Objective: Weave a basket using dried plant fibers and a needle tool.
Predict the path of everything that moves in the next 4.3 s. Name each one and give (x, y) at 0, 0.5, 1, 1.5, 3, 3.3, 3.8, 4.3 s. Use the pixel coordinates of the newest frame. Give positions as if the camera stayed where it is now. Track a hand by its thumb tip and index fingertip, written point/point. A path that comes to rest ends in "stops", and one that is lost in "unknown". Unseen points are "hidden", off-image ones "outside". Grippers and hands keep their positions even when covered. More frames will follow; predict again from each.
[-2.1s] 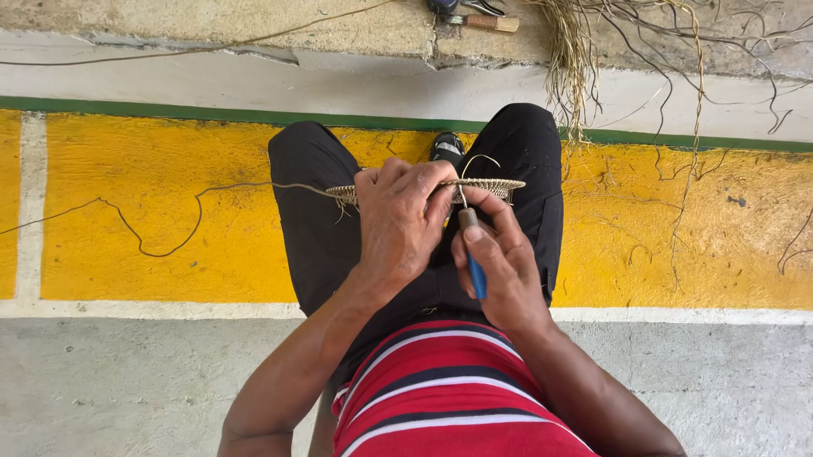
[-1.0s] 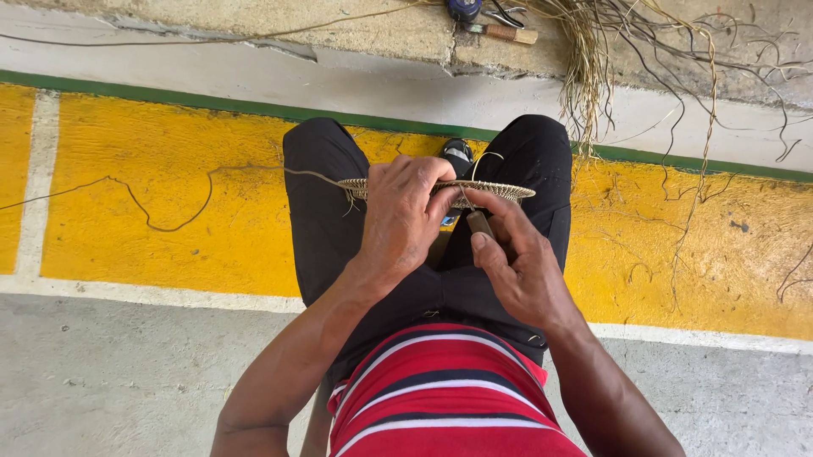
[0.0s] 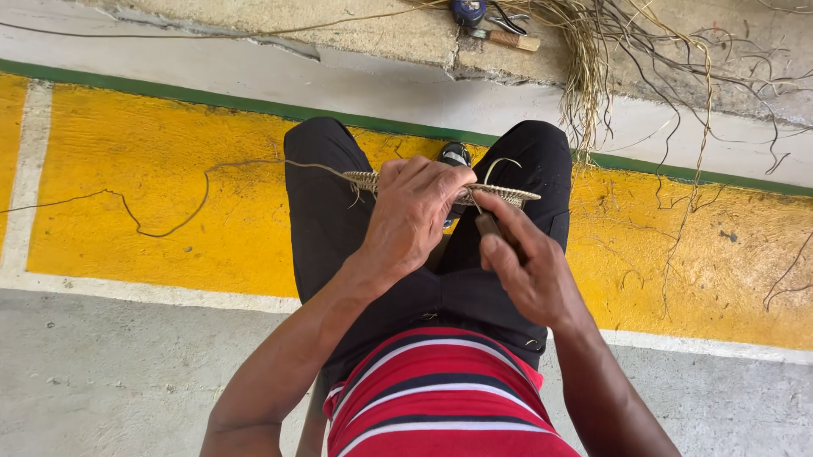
round woven fiber basket base: (441, 190) (446, 207) (451, 206) (445, 199) stops
blue-handled needle tool: (490, 232) (488, 336) stops
left hand: (460, 192)/(471, 172) (471, 181)/(477, 177) (486, 191)/(483, 189) (471, 188)/(494, 181) (491, 187)/(510, 163) (486, 183)/(510, 162) (495, 176)/(501, 154) (495, 172)/(491, 164)
right hand: (485, 239)/(484, 193) (506, 316)/(505, 304) (517, 159)/(509, 178) (516, 202)/(500, 193) (507, 186)/(513, 184) (501, 185)/(508, 182) (506, 183)/(514, 182) (506, 183)/(517, 185)

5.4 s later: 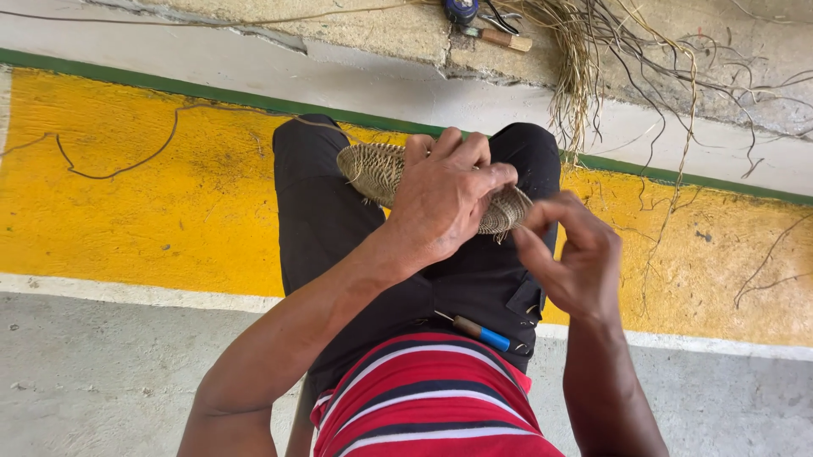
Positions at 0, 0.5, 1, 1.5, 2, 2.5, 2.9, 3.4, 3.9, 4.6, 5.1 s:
round woven fiber basket base: (434, 189) (434, 185) (439, 175) (440, 164) (438, 163) (435, 182) (441, 196) (440, 197) (440, 197) (436, 197) (427, 195)
blue-handled needle tool: (478, 330) (478, 330) (478, 330) (478, 330) (478, 330) (479, 349) (491, 268) (478, 258) (476, 249) (476, 347) (476, 347)
left hand: (488, 186)/(507, 173) (480, 167)/(498, 158) (496, 151)/(506, 141) (499, 126)/(508, 129) (490, 112)/(506, 114) (477, 153)/(498, 145) (473, 182)/(479, 169) (471, 186)/(476, 176) (469, 188)/(476, 180) (467, 186)/(477, 176) (468, 195)/(469, 185)
right hand: (522, 236)/(532, 229) (498, 197)/(505, 180) (530, 150)/(547, 130) (544, 124)/(536, 134) (480, 329)/(484, 308) (474, 352)/(470, 338) (475, 260)/(467, 259) (485, 244)/(450, 246) (489, 233)/(454, 228) (503, 251)/(504, 247) (510, 163)/(505, 193)

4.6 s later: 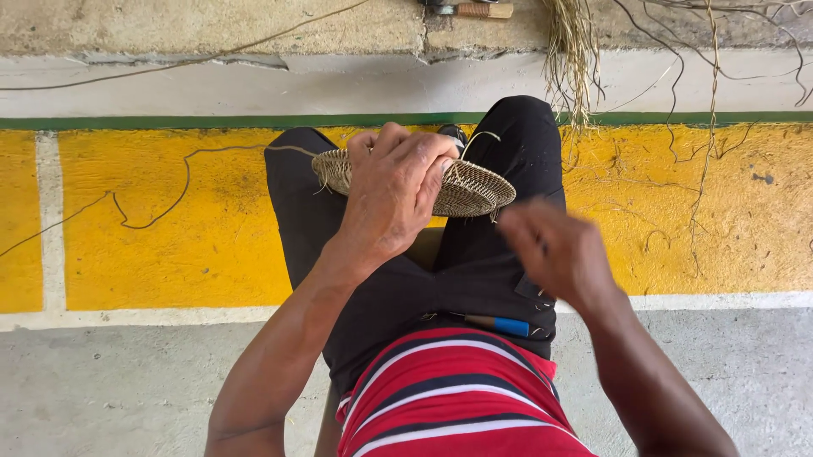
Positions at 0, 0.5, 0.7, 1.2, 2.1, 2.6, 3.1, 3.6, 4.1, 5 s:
left hand: (447, 165)/(454, 153) (451, 174)/(450, 164) (442, 175)/(457, 158) (451, 172)/(466, 152) (457, 172)/(471, 148) (456, 163)/(455, 150) (463, 159)/(459, 147) (460, 173)/(482, 151) (464, 166)/(479, 149) (468, 163)/(468, 148)
right hand: (504, 225)/(506, 219) (490, 132)/(491, 165) (483, 168)/(471, 168) (471, 178)/(483, 175) (472, 166)/(477, 165) (463, 170)/(474, 167) (476, 168)/(482, 167) (484, 202)/(490, 195) (483, 192)/(480, 170) (483, 179)/(496, 170)

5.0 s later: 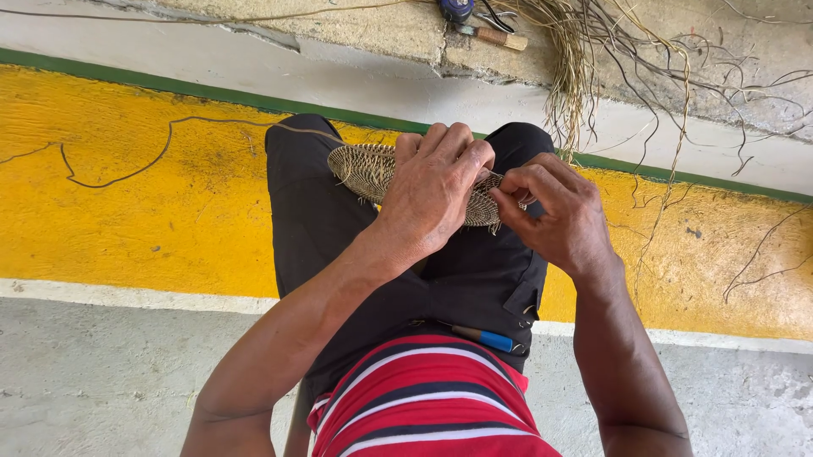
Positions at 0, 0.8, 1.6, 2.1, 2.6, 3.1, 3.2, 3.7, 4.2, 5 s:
round woven fiber basket base: (427, 185) (429, 186) (427, 185) (429, 185) (429, 184) (424, 187) (426, 194) (436, 208) (432, 204) (429, 197)
left hand: (482, 176)/(486, 163) (482, 176)/(489, 162) (473, 179)/(482, 158) (480, 179)/(486, 150) (483, 170)/(486, 154) (468, 183)/(473, 168) (461, 189)/(465, 181) (451, 203)/(456, 190) (465, 201)/(465, 196) (462, 176)/(466, 171)
right hand: (493, 194)/(509, 188) (494, 184)/(507, 178) (488, 187)/(499, 181) (493, 185)/(502, 182) (494, 178)/(506, 175) (474, 209)/(487, 181) (517, 190)/(518, 174) (472, 200)/(459, 197) (482, 190)/(475, 193) (485, 153)/(479, 165)

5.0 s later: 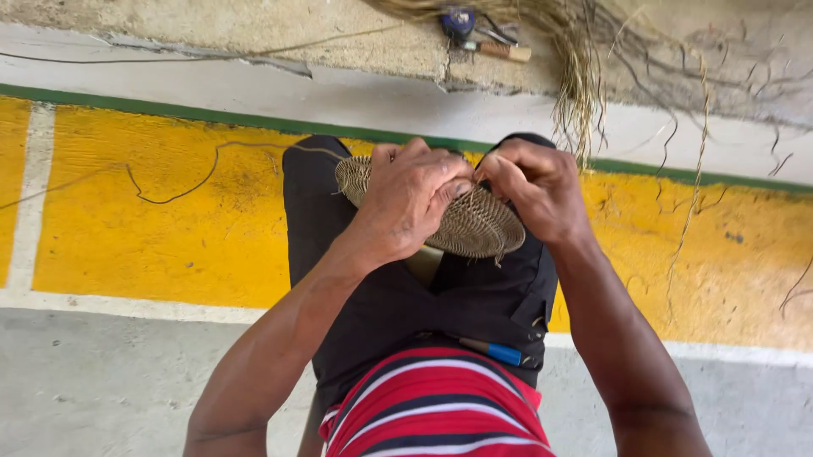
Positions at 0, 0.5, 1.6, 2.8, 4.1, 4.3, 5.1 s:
left hand: (466, 189)/(470, 183) (473, 197)/(482, 186) (478, 190)/(499, 167) (463, 202)/(461, 190) (441, 183)/(464, 163) (428, 171)/(446, 154) (430, 156)/(431, 141)
right hand: (491, 164)/(485, 176) (491, 203)/(492, 187) (490, 194)/(505, 161) (471, 195)/(461, 195) (475, 190)/(469, 178) (473, 186)/(465, 168) (466, 176)/(459, 161)

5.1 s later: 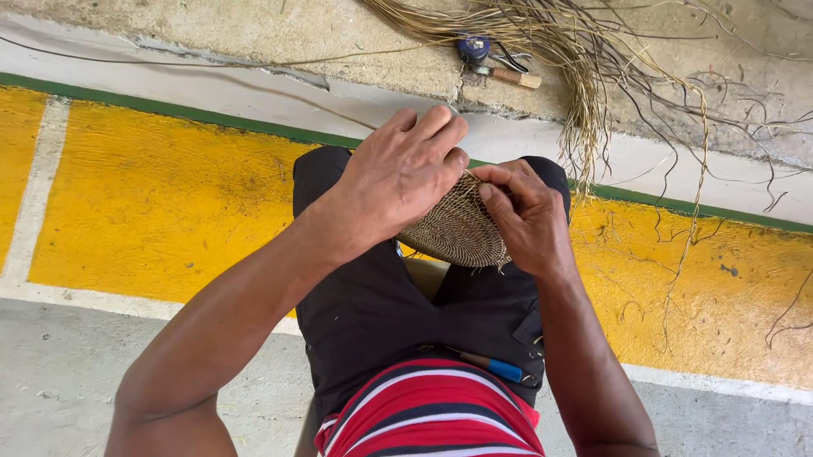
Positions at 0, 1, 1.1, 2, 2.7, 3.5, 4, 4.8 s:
round woven fiber basket base: (445, 213) (441, 226) (440, 229) (427, 239) (436, 236) (435, 224) (438, 222) (458, 224)
left hand: (447, 167)/(449, 152) (424, 211)/(418, 196) (425, 239)/(424, 223) (402, 224)/(410, 219) (448, 279)/(447, 253) (461, 227)/(466, 212) (471, 209)/(466, 203) (481, 191)/(480, 187)
right hand: (481, 189)/(474, 174) (480, 225)/(477, 211) (486, 233)/(483, 221) (485, 263)/(460, 253) (483, 267)/(475, 230) (479, 229)/(482, 212) (477, 217)/(481, 208) (484, 383)/(474, 347)

